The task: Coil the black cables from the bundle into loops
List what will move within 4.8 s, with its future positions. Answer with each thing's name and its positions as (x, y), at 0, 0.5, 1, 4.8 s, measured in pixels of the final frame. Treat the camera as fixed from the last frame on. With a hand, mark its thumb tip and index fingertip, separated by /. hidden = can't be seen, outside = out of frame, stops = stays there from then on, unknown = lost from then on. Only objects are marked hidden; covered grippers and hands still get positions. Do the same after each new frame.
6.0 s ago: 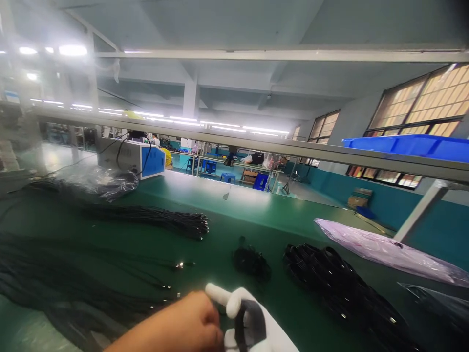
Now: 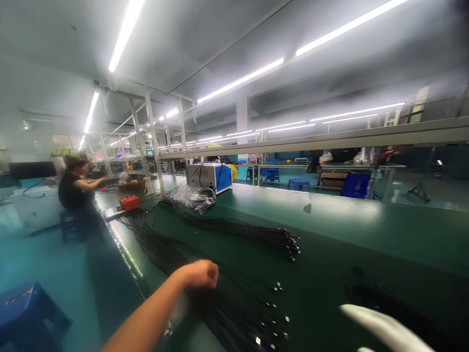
black cable: (218, 282) (255, 276) outside outside
left hand: (218, 284)/(218, 279) (231, 253)/(238, 257) outside outside

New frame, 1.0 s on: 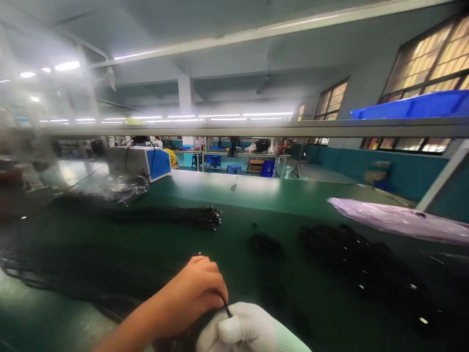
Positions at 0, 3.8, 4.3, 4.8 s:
black cable: (227, 310) (239, 309) (241, 299) (251, 288)
left hand: (221, 300)/(226, 310) (231, 313)/(219, 319) (216, 299)/(219, 316) (227, 307)/(230, 321)
right hand: (222, 337)/(198, 348) (228, 333)/(214, 331) unknown

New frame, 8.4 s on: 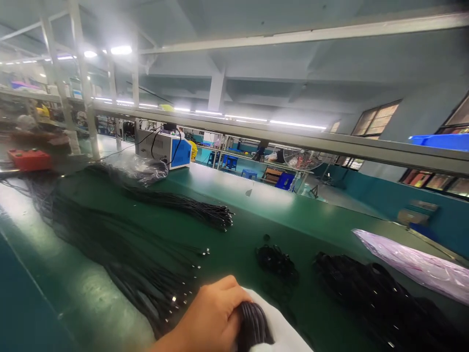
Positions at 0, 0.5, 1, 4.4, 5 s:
black cable: (253, 327) (247, 328) (243, 327) (260, 317) (252, 304)
left hand: (234, 310)/(254, 316) (233, 308)/(240, 296) (229, 307)/(233, 310) (245, 302)/(266, 300) (248, 282)/(248, 282)
right hand: (241, 308)/(229, 302) (243, 326)/(229, 321) (232, 334)/(225, 327) unknown

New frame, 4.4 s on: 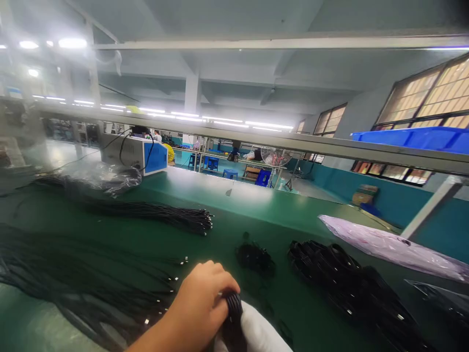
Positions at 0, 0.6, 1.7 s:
black cable: (234, 318) (226, 305) (219, 311)
left hand: (219, 305)/(239, 298) (222, 284)/(223, 283) (204, 302)/(220, 294)

